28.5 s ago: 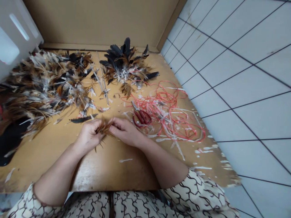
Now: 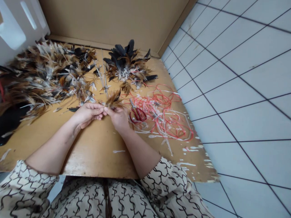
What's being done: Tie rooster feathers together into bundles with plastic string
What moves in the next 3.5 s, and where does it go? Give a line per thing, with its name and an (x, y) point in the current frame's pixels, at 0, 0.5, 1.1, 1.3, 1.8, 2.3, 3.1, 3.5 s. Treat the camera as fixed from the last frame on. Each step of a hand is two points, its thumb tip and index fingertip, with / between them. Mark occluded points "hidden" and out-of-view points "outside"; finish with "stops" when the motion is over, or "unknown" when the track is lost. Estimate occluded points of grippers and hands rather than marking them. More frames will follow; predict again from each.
small bunch of brown feathers: (112, 101) (112, 100) (111, 101) (110, 100) (102, 90) (101, 89) stops
red plastic string: (154, 107) (154, 107) (154, 107) (154, 107) (154, 107) (148, 104) (160, 98) (169, 84)
left hand: (106, 111)/(106, 110) (107, 111)/(104, 111) (107, 113)/(104, 113) (107, 111)/(104, 113) (100, 106)/(99, 107) (102, 106)/(99, 106) (99, 104)/(97, 104) (99, 104)/(97, 104)
right hand: (103, 106)/(102, 109) (102, 107)/(102, 110) (101, 106)/(102, 111) (101, 105)/(102, 112) (101, 108)/(102, 108) (142, 106)/(140, 101) (159, 95)/(163, 94) (170, 79)/(171, 79)

